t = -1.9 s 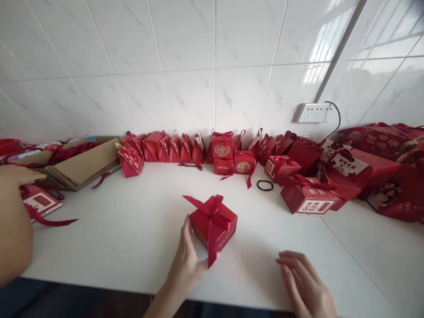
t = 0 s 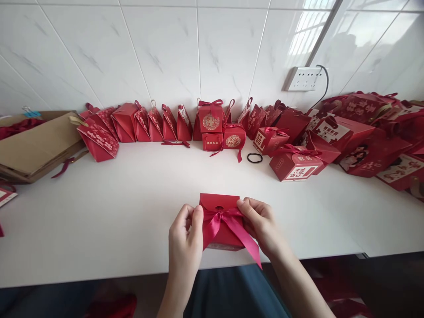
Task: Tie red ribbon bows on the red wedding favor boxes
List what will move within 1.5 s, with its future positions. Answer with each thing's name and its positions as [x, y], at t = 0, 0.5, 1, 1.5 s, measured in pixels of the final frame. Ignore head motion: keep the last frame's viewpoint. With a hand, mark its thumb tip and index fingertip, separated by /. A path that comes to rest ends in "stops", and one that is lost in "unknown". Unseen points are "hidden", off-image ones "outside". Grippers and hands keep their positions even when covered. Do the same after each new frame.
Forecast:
red favor box with gold oval emblem and bright pink-red bow: [221, 222] [222, 222] [229, 222] [290, 230]
left hand: [200, 205]/[195, 230] [201, 205]/[194, 229] [212, 215]/[211, 219] [238, 214]/[238, 222]
right hand: [238, 198]/[249, 220] [237, 198]/[244, 218] [234, 247]/[248, 193] [296, 251]/[353, 216]

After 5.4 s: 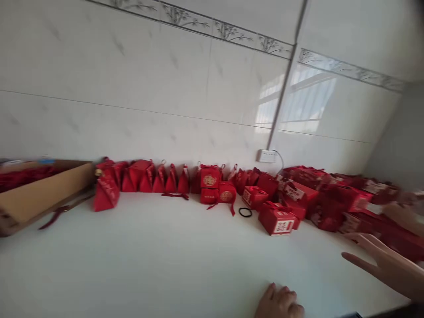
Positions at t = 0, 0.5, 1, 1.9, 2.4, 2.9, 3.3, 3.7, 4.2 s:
red favor box with large gold characters, white side label and ribbon bow: [277, 218] [277, 218] [246, 237] [215, 265] [212, 271] [214, 274] [219, 271] [222, 274] [225, 274]
left hand: outside/[304, 312] [225, 278]/[216, 284] [227, 256]/[226, 247] [210, 226]/[206, 228] [204, 222]/[203, 224] [200, 238]/[192, 250] [212, 225]/[205, 229] [215, 229]/[214, 228] [213, 227]/[208, 232]

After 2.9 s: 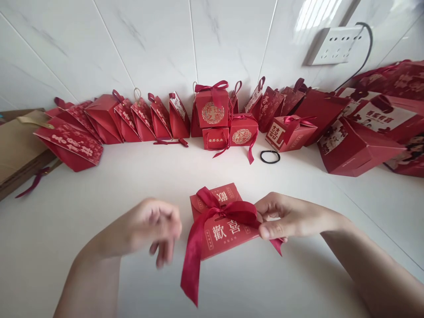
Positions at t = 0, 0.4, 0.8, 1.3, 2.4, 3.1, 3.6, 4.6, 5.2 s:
red favor box with large gold characters, white side label and ribbon bow: [224, 221] [229, 219] [231, 221] [235, 221] [234, 222] [235, 214] [234, 216] [231, 221] [232, 218]
left hand: [186, 223]/[174, 239] [210, 194]/[201, 198] [215, 202]/[215, 197] [209, 202]/[203, 208] [211, 204]/[190, 224] [207, 205]/[191, 219] [210, 199]/[205, 211] [212, 197]/[204, 219] [211, 195]/[197, 215]
right hand: [258, 233]/[274, 237] [245, 207]/[261, 219] [244, 216]/[255, 220] [258, 198]/[259, 203] [249, 221]/[268, 220] [253, 205]/[271, 212] [251, 208]/[266, 214] [253, 218]/[267, 226] [252, 212]/[272, 219]

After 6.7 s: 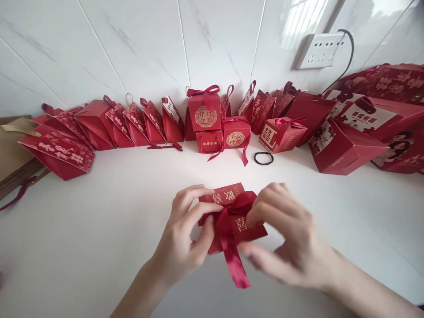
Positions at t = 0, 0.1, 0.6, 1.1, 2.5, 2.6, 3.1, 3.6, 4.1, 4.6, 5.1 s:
red favor box with large gold characters, white side label and ribbon bow: [230, 218] [228, 218] [228, 218] [231, 218] [236, 225] [239, 224] [235, 226] [230, 227] [231, 224] [231, 222] [234, 222]
left hand: [205, 216]/[222, 211] [206, 216]/[223, 213] [205, 217]/[222, 213] [203, 216]/[230, 210] [214, 230]/[240, 208] [217, 233]/[242, 212] unknown
right hand: [235, 232]/[251, 230] [220, 261]/[240, 236] [253, 219]/[260, 226] [262, 202]/[287, 222] [281, 283]/[257, 267] [273, 272]/[253, 254] unknown

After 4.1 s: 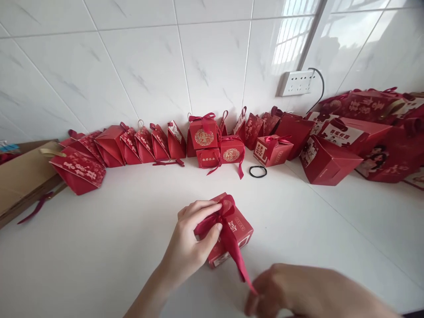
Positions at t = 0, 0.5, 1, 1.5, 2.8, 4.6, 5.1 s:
red favor box with large gold characters, white side label and ribbon bow: [225, 230] [224, 226] [227, 226] [222, 220] [219, 209] hidden outside
left hand: [218, 222]/[223, 207] [220, 232]/[218, 201] [205, 211]/[189, 230] [199, 207]/[186, 227] [206, 237]/[207, 254] unknown
right hand: outside [226, 198]/[239, 220] [236, 196]/[252, 220] [239, 206]/[254, 220] [229, 233]/[240, 188] unknown

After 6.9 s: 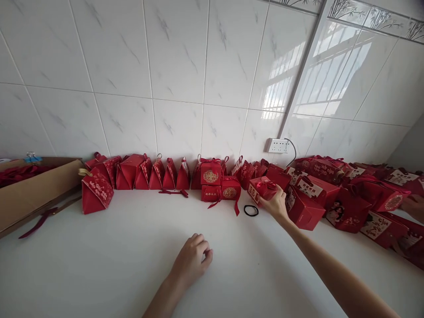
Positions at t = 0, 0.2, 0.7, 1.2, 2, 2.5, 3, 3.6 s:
small red favor box with double-happiness label and dark red bow: [262, 191] [245, 199] [222, 246] [228, 240] [230, 243] [237, 235] [236, 223] [231, 227]
left hand: [208, 249]/[206, 262] [209, 243]/[208, 252] [201, 222]/[192, 242] [214, 228]/[205, 246] [215, 228]/[202, 245] [223, 240]/[214, 245] [224, 249]/[216, 255] [216, 235]/[212, 238]
right hand: [257, 195]/[274, 184] [243, 216]/[261, 195] [247, 221]/[250, 235] [240, 227]/[250, 244] [244, 241]/[240, 224] unknown

